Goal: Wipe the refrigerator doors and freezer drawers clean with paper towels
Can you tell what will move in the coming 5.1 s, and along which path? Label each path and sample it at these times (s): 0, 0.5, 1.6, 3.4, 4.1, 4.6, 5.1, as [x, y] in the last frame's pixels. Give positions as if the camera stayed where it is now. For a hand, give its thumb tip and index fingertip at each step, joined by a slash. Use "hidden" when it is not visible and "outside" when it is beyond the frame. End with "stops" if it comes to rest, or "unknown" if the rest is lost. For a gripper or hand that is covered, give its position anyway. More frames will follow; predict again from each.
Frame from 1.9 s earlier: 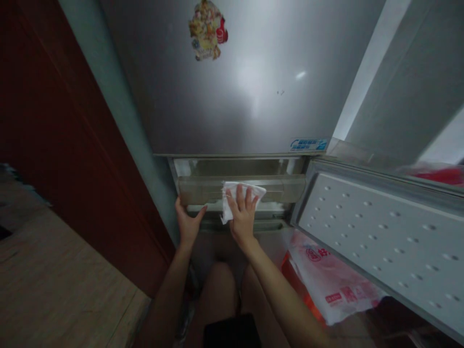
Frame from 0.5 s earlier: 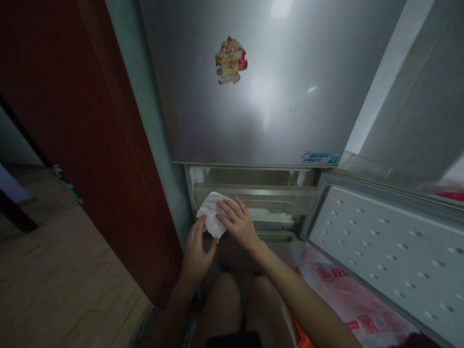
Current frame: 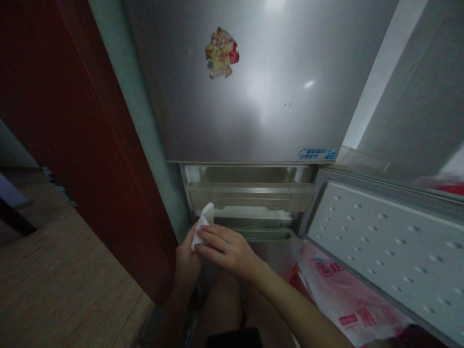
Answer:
folded white paper towel: [203, 224] [195, 206] [308, 206] [297, 213] [190, 201] [273, 209] [293, 214]
left hand: [201, 238]/[199, 221] [202, 218]/[194, 196] [309, 215]/[320, 204] [296, 221]/[308, 208] [196, 213]/[194, 194] [268, 217]/[283, 202] [290, 221]/[304, 211]
right hand: [205, 252]/[197, 251] [330, 216]/[332, 204] [340, 240]/[327, 224] [323, 228]/[311, 214] [325, 229]/[310, 215] [324, 229]/[308, 215] [331, 229]/[311, 214]

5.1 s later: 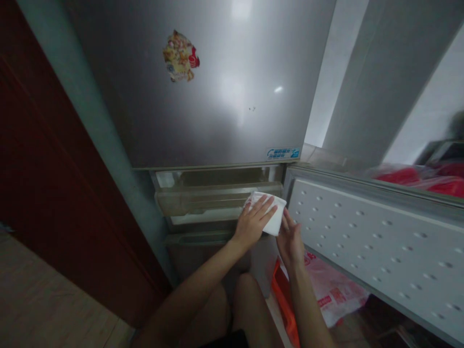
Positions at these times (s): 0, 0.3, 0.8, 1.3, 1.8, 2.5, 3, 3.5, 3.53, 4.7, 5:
folded white paper towel: [267, 212] [202, 210] [189, 213] [270, 208] [259, 215] [170, 212] [255, 209] [262, 216] [259, 216] [256, 208] [271, 206]
left hand: [264, 218]/[276, 207] [202, 219]/[211, 201] [195, 220]/[197, 205] [269, 215]/[280, 203] [256, 221]/[266, 210] [179, 218]/[175, 202] [249, 215]/[264, 203] [260, 221]/[270, 213] [257, 221]/[268, 213] [252, 213]/[266, 202] [272, 214]/[282, 203]
right hand: [299, 221]/[283, 210] [300, 221]/[283, 210] [290, 221]/[281, 210] [292, 221]/[280, 209] [296, 221]/[281, 212] [292, 221]/[281, 210] [291, 221]/[279, 210] [300, 223]/[287, 212] [301, 223]/[287, 212] [292, 221]/[281, 210] [297, 220]/[286, 208]

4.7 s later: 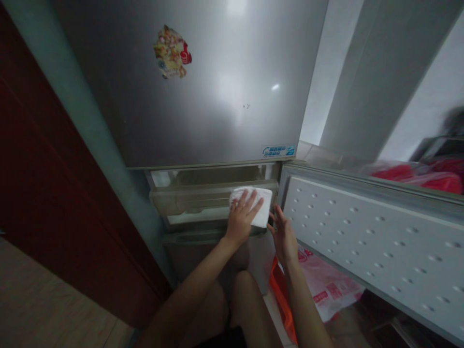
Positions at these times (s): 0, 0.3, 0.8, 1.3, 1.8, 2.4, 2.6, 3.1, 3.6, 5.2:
folded white paper towel: [252, 206] [268, 204] [185, 212] [173, 208] [270, 202] [200, 212] [172, 217] [161, 218] [172, 208] [197, 209]
clear plastic freezer drawer: [215, 200] [215, 200] [215, 200] [215, 200] [215, 200] [215, 200] [215, 200] [215, 200] [218, 192] [219, 190]
left hand: [249, 212]/[262, 200] [269, 211]/[278, 201] [191, 217]/[194, 202] [180, 215]/[177, 199] [267, 212]/[276, 201] [193, 221]/[206, 205] [172, 225]/[178, 209] [166, 227]/[160, 208] [176, 218]/[172, 199] [193, 210]/[193, 205]
right hand: [288, 218]/[277, 207] [293, 218]/[282, 206] [293, 218]/[280, 207] [292, 218]/[279, 207] [289, 218]/[278, 207] [291, 218]/[280, 208] [289, 218]/[279, 207] [268, 222]/[273, 205] [254, 214]/[263, 198] [237, 201]/[237, 198]

